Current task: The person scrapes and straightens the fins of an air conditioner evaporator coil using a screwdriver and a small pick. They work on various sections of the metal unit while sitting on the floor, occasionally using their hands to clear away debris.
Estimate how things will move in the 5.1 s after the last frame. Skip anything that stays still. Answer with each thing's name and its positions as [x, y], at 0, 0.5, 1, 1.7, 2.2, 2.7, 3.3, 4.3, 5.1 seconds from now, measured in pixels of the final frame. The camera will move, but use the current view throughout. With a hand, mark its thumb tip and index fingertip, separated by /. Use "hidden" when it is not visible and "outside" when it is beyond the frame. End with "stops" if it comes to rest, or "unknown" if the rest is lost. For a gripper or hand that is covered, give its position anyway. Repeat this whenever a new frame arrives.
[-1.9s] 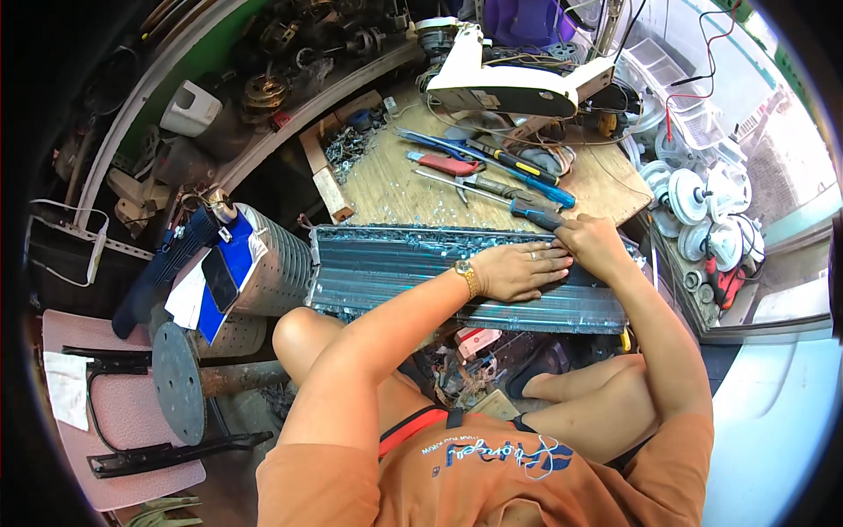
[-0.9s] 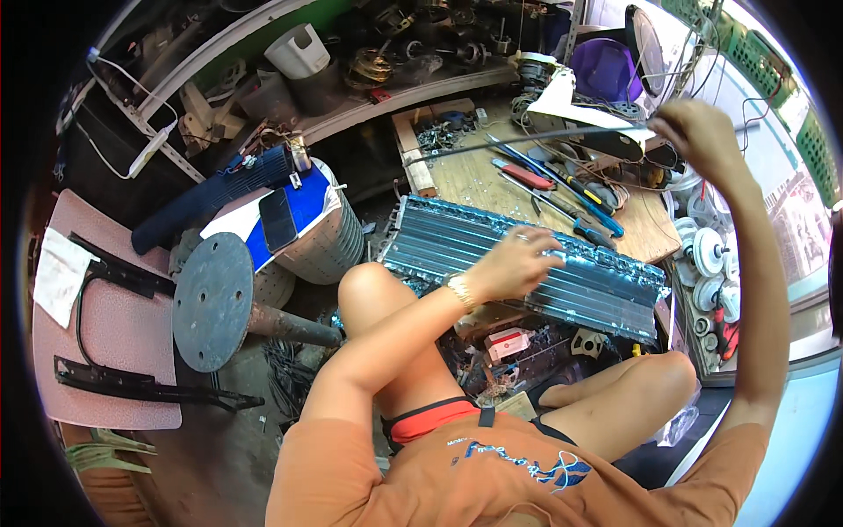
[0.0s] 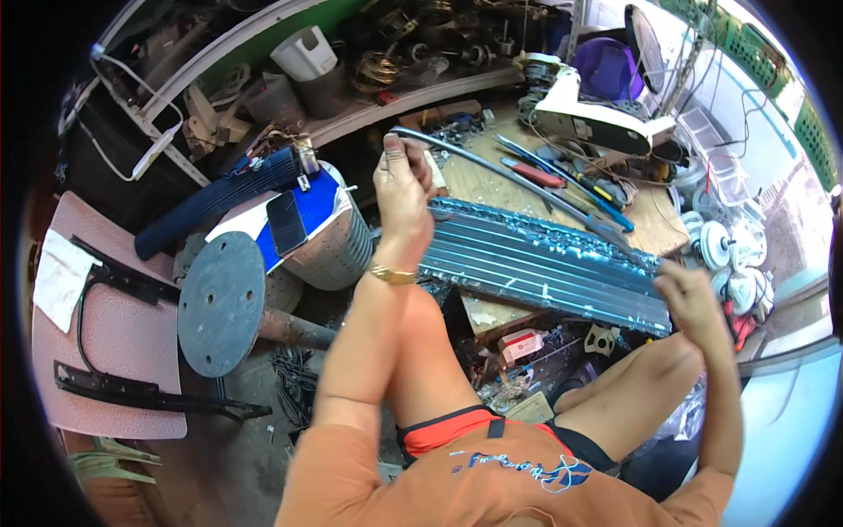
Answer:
long thin metal tube: [527, 184] [449, 307] [485, 257] [536, 291] [505, 286] [575, 301] [545, 279] [540, 326] [548, 332]
left hand: [386, 133]/[413, 161] [336, 226]/[360, 233] [437, 263]/[356, 187] [500, 249]/[488, 265] [451, 215]/[470, 238] [542, 319]/[554, 269] [535, 265]/[527, 270] [522, 265]/[527, 303] [515, 349]/[527, 323]
right hand: [657, 282]/[668, 289] [527, 367]/[534, 372] [602, 331]/[611, 341] [597, 361]/[604, 386] [542, 333]/[540, 337] [624, 320]/[625, 314] [577, 322]/[567, 338] [565, 335]/[548, 313] [552, 346]/[558, 346]

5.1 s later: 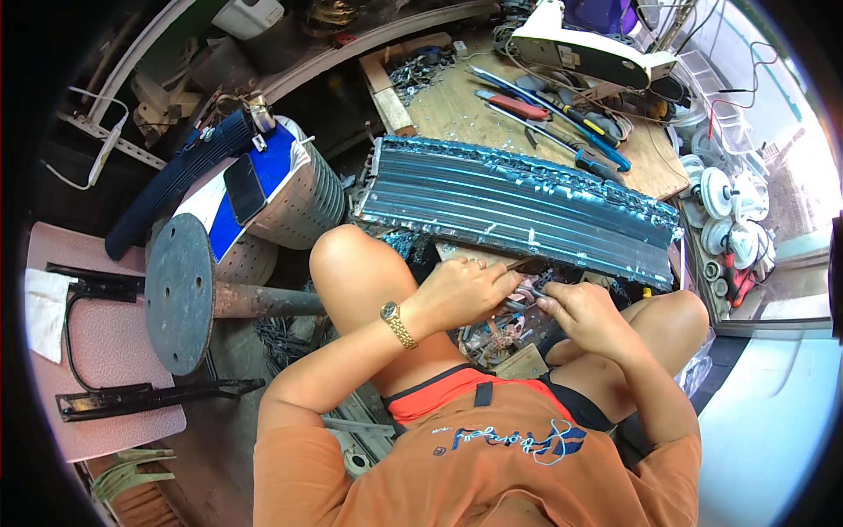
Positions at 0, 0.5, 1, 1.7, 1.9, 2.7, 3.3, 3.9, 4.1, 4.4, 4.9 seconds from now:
long thin metal tube: [535, 286] [295, 378] hidden hidden hidden hidden hidden hidden hidden hidden hidden
dark-handled screwdriver: [569, 150] [569, 150] [569, 150] [569, 150] [569, 150] [566, 149] [562, 150] [694, 192] [706, 261] [706, 253] [712, 217]
blue finned evaporator coil: [522, 208] [480, 215] [494, 210] [541, 211] [535, 210] [521, 206] [530, 210] [538, 213] [546, 213] [550, 213] [552, 216]
left hand: [498, 306]/[511, 276] [312, 372]/[297, 358] [273, 345]/[264, 339] [500, 245]/[502, 211] [565, 251]/[567, 203] [559, 243]/[560, 193] unknown
right hand: [540, 304]/[546, 302] [641, 223]/[633, 204] [646, 252]/[642, 237] [658, 185]/[656, 179] [632, 182]/[633, 173] [586, 154]/[596, 133] [579, 177]/[585, 155] [718, 242]/[717, 214] [729, 309]/[723, 282] [732, 296]/[725, 272] [752, 249]/[737, 232]

